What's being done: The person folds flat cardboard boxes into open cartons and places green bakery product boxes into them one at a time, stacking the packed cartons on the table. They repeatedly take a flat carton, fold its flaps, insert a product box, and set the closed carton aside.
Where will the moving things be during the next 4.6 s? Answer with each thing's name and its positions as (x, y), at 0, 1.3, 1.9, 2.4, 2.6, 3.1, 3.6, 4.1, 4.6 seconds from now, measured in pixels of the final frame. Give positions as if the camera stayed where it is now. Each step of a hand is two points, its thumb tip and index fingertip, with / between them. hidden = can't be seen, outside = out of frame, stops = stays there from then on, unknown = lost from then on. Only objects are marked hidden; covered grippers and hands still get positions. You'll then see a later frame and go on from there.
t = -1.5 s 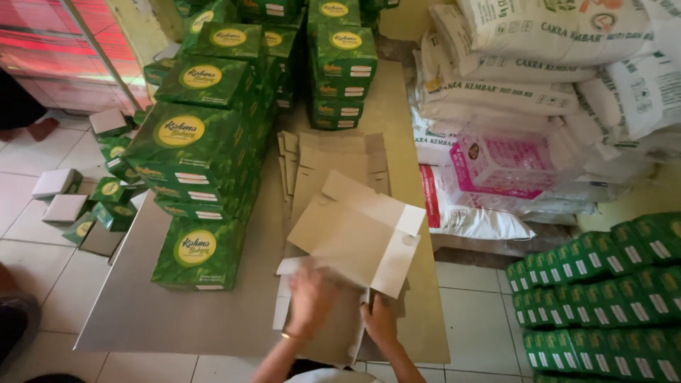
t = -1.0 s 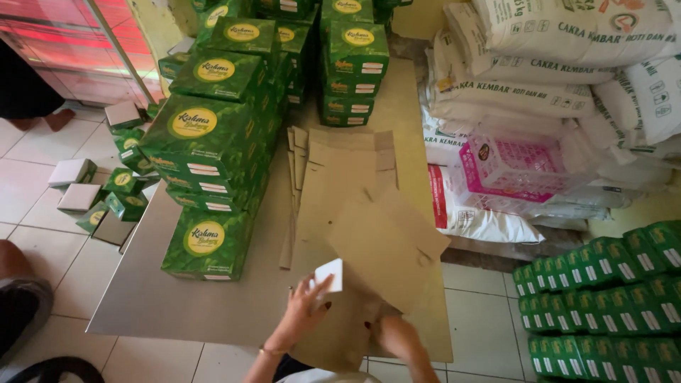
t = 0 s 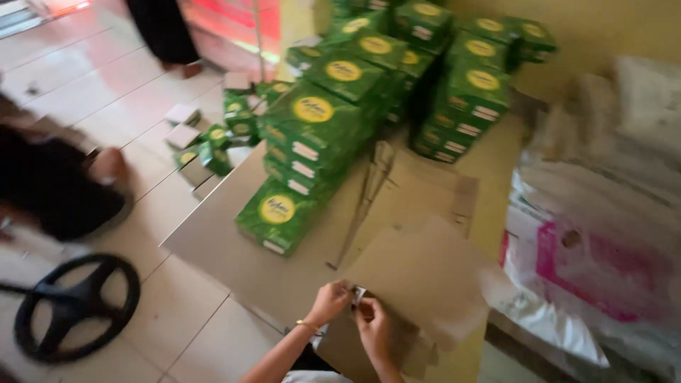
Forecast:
green bakery box with yellow logo: (404, 298) (422, 284) (406, 292) (404, 290) (399, 288) (399, 286) (396, 289) (402, 290) (403, 295)
left hand: (350, 294)/(348, 292) (365, 303)/(358, 303) (362, 290)/(352, 289) (357, 289)/(351, 290) (355, 292)/(351, 293) (369, 228)/(369, 223) (369, 235)/(360, 240) (372, 252)/(375, 248) (374, 259)/(373, 245)
right hand: (355, 308)/(357, 303) (371, 317)/(377, 303) (373, 303)/(373, 296) (357, 302)/(359, 300) (354, 301)/(357, 299) (359, 309)/(364, 310) (395, 225)/(398, 221) (378, 264)/(383, 261) (377, 269)/(379, 262)

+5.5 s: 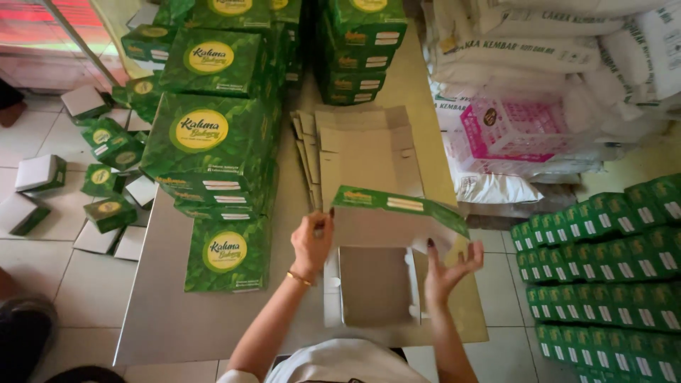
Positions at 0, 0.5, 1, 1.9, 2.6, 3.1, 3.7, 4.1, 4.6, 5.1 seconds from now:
green bakery box with yellow logo: (385, 247) (366, 244) (359, 259) (357, 267) (357, 266) (355, 262) (343, 274) (340, 275) (365, 257) (378, 257)
left hand: (330, 218)/(325, 217) (378, 266)/(363, 234) (387, 283)/(388, 281) (396, 284)/(398, 262) (410, 283)/(408, 264) (405, 276)/(405, 263) (392, 282)/(392, 265) (387, 289)/(389, 271) (327, 280)/(321, 258) (338, 277)/(335, 267)
right hand: (428, 244)/(465, 238) (415, 275)/(411, 254) (406, 278)/(408, 271) (419, 290)/(416, 285) (431, 277)/(431, 270) (421, 277)/(419, 271) (405, 286)/(406, 278) (401, 288)/(402, 275) (418, 245)/(441, 233) (416, 251)/(418, 244)

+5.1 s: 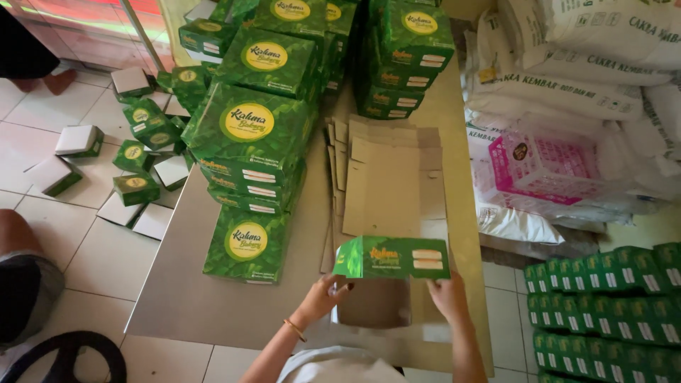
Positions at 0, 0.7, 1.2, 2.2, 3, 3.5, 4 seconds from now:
green bakery box with yellow logo: (392, 274) (376, 283) (375, 280) (307, 326) (240, 232) (229, 240) (229, 240)
flat brown cardboard box blank: (396, 202) (396, 202) (396, 202) (396, 202) (396, 202) (396, 202) (397, 226)
left hand: (349, 288)/(346, 277) (345, 287)/(335, 268) (343, 292)/(340, 283) (288, 358)/(267, 334) (212, 247)/(205, 241) (203, 245)/(169, 238) (324, 283)/(330, 279)
right hand: (430, 274)/(432, 267) (418, 287)/(415, 268) (411, 298)/(410, 294) (350, 334)/(348, 318) (271, 272)/(289, 248) (336, 299)/(363, 270) (383, 284)/(381, 289)

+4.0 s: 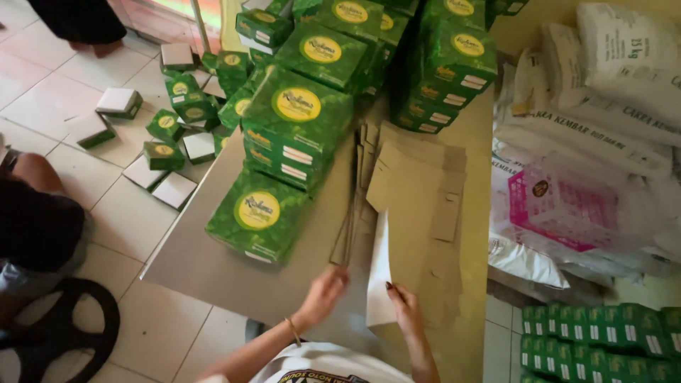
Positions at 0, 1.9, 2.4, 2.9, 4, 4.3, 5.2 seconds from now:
flat brown cardboard box blank: (415, 234) (398, 256) (394, 257) (396, 251) (404, 249) (402, 247) (399, 241)
left hand: (332, 276)/(339, 274) (349, 323)/(343, 324) (339, 318)/(334, 317) (342, 318)/(342, 320) (339, 302)/(336, 305) (345, 308)/(337, 306) (384, 339)/(376, 335)

